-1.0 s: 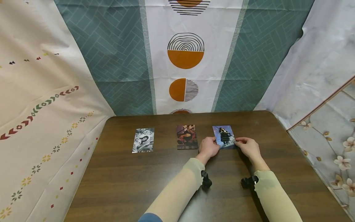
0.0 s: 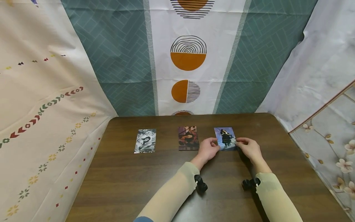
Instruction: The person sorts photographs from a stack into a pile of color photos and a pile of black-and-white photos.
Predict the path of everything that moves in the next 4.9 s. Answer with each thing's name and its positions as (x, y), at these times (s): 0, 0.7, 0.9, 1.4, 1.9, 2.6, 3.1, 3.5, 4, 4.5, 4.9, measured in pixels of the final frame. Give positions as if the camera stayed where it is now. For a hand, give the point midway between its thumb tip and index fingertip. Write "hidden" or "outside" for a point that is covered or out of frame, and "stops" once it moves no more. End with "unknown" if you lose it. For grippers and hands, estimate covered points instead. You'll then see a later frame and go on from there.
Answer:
left hand: (217, 144) (200, 141) (193, 140) (180, 142) (178, 144) stops
right hand: (235, 141) (220, 138) (214, 139) (201, 142) (197, 143) stops

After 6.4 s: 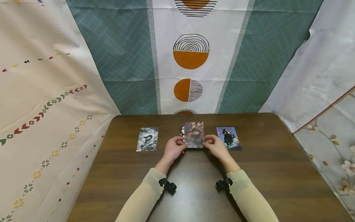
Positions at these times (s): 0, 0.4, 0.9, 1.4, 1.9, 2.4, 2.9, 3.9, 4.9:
dark red and orange color photo: (195, 135) (200, 135) (209, 135) (219, 136) (227, 136) stops
left hand: (185, 142) (191, 143) (199, 144) (209, 145) (216, 144) (220, 144) stops
right hand: (203, 140) (209, 140) (217, 140) (228, 142) (235, 141) stops

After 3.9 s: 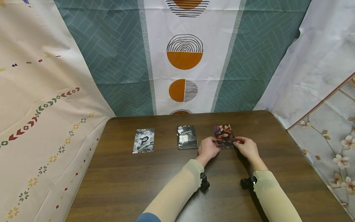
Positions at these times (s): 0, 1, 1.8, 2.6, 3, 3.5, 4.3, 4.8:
left hand: (217, 144) (217, 144) (217, 145) (213, 144) (205, 142) (191, 144) (176, 144) (177, 144)
right hand: (234, 141) (233, 140) (233, 140) (229, 138) (218, 136) (207, 139) (195, 143) (195, 144)

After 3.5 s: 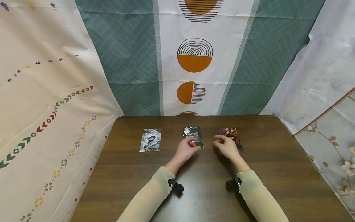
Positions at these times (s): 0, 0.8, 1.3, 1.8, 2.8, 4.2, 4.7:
dark black-and-white photo with a bright patch: (193, 138) (193, 138) (193, 138) (193, 138) (193, 137) (189, 134) (181, 133)
left hand: (197, 144) (183, 144) (183, 144) (184, 145) (184, 143) (179, 140) (171, 140)
right hand: (213, 140) (201, 143) (201, 144) (201, 144) (201, 143) (196, 140) (188, 140)

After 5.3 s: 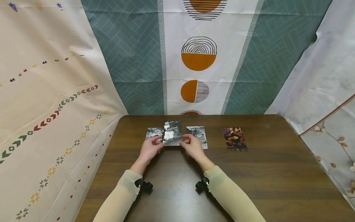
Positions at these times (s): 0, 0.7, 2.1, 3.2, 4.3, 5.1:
dark black-and-white photo with a bright patch: (172, 133) (159, 136) (155, 139) stops
left hand: (162, 141) (149, 143) (145, 145) (145, 145) (146, 143) (162, 140)
right hand: (179, 140) (165, 143) (161, 144) (161, 145) (163, 143) (180, 137)

